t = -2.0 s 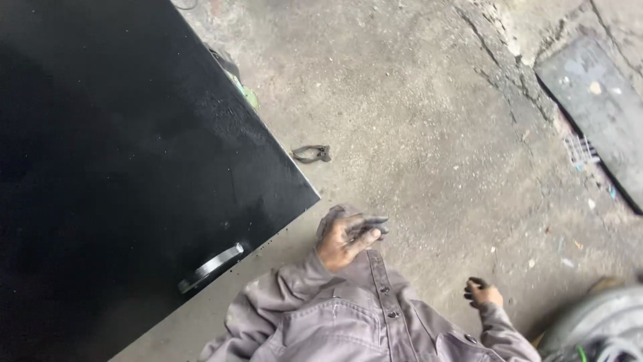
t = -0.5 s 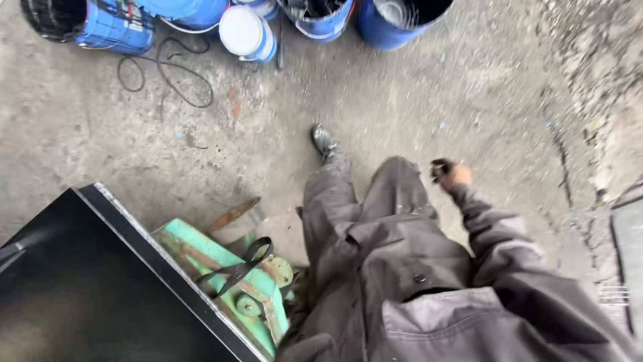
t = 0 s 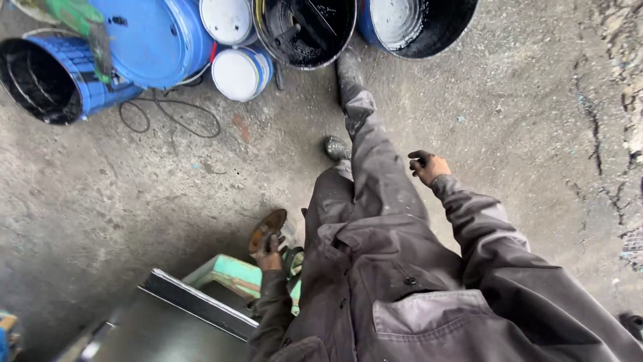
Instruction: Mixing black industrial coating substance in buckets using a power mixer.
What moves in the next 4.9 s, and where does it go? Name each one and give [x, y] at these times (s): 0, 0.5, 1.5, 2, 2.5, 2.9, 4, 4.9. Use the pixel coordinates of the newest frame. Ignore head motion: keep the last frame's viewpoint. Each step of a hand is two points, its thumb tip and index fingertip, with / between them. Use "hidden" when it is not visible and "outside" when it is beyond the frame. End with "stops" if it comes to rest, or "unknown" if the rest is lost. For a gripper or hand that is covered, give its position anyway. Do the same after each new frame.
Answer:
blue bucket with black residue: [304, 26] [304, 26] [304, 26] [283, 82] [283, 80] [298, 85] [241, 187] [253, 175]
left hand: [276, 236]/[276, 230] [318, 199]/[314, 196] [296, 119]/[288, 116] [302, 116]/[295, 112] [292, 112]/[294, 111] [283, 103]/[288, 105] [228, 212]/[232, 212] [325, 78]/[329, 79]
right hand: [413, 162]/[410, 156] [421, 147]/[417, 144] [402, 151]/[400, 148] [404, 154]/[404, 152] [403, 151]/[403, 148] [405, 152]/[406, 151] [397, 147]/[402, 143] [458, 128]/[457, 131]

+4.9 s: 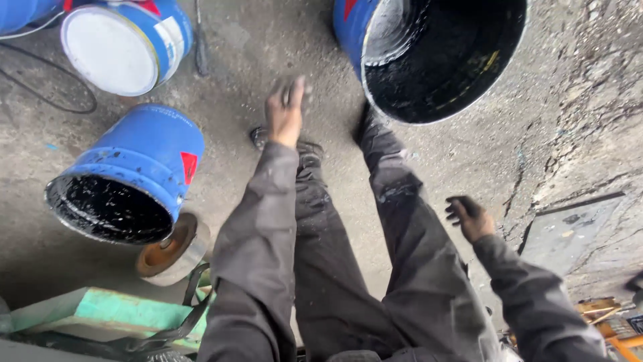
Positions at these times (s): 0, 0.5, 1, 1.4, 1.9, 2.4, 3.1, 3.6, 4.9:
blue bucket with black residue: [434, 52] [405, 57] [410, 61] [280, 90] [250, 117] stops
left hand: [301, 77]/[305, 79] outside [317, 37]/[312, 34] [259, 142]/[256, 136] [263, 188]/[265, 185] outside outside outside outside
right hand: [456, 200]/[450, 199] [457, 207]/[453, 206] [471, 186]/[466, 185] [462, 174]/[462, 173] [446, 7]/[446, 10] outside outside outside unknown

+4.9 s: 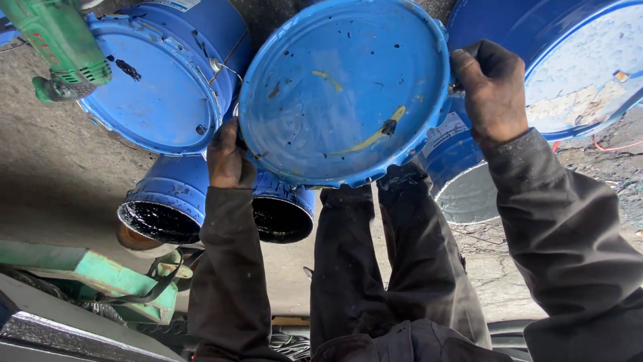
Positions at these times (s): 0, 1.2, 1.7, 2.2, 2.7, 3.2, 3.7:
blue lid with yellow smears: [344, 93] outside hidden hidden hidden hidden hidden
left hand: [232, 119]/[243, 118] outside unknown
right hand: [459, 55]/[454, 70] outside outside outside [453, 67]/[456, 67] outside [467, 12]/outside

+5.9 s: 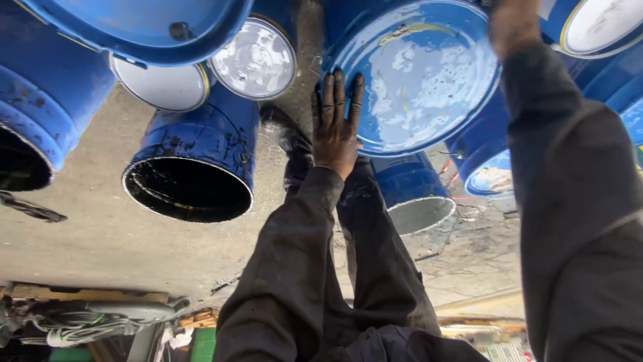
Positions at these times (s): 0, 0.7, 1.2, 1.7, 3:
blue lid with yellow smears: [412, 78] [410, 83] [411, 86] [426, 76] [377, 97]
left hand: [361, 143]/[358, 83] [359, 144]/[358, 89] [335, 128]/[354, 85] [322, 124]/[342, 91] [154, 272]/[159, 265]
right hand: [491, 20]/outside [525, 28]/outside unknown

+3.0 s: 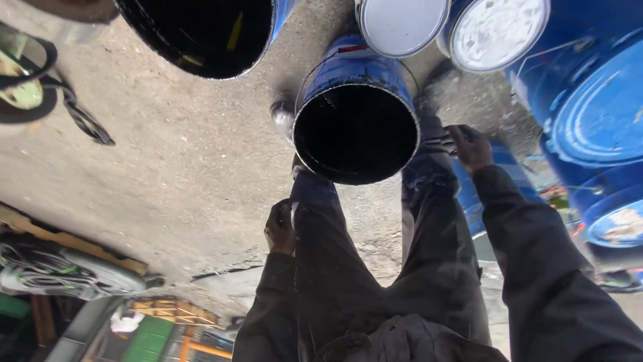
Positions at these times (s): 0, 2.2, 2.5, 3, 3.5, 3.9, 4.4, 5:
right hand: [450, 129]/[450, 128] [436, 211]/[442, 207] [481, 103]/[480, 94] [464, 98]/[460, 97] [466, 72]/[463, 72] [435, 88]/[436, 89] [448, 44]/[446, 45] outside

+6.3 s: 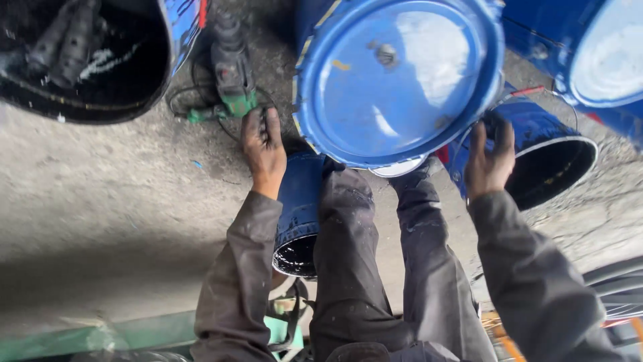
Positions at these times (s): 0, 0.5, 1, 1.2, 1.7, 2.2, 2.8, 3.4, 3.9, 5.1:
blue lid with black spots: [400, 75] [428, 66] [479, 132] [540, 175] outside outside outside hidden hidden hidden
gold-rimmed blue bucket of black coating: [310, 1] [310, 1] [310, 1] [310, 1] [310, 1] [310, 1] [333, 83] [293, 89] [248, 75] [404, 104]
left hand: [273, 113]/[268, 109] [329, 94]/[319, 96] [373, 176]/[358, 170] [461, 247]/[443, 239] outside [612, 148]/[636, 135] [317, 184]/[301, 171] [303, 157]/[290, 141] [308, 158]/[287, 147] [541, 248]/[509, 235]
right hand: [478, 127]/[483, 117] [529, 100]/[534, 97] [576, 179]/[586, 166] [593, 200]/[606, 187] outside [560, 225]/[545, 209] [450, 133]/[433, 122] [461, 189]/[453, 178] [460, 210]/[451, 200] [551, 230]/[531, 227]

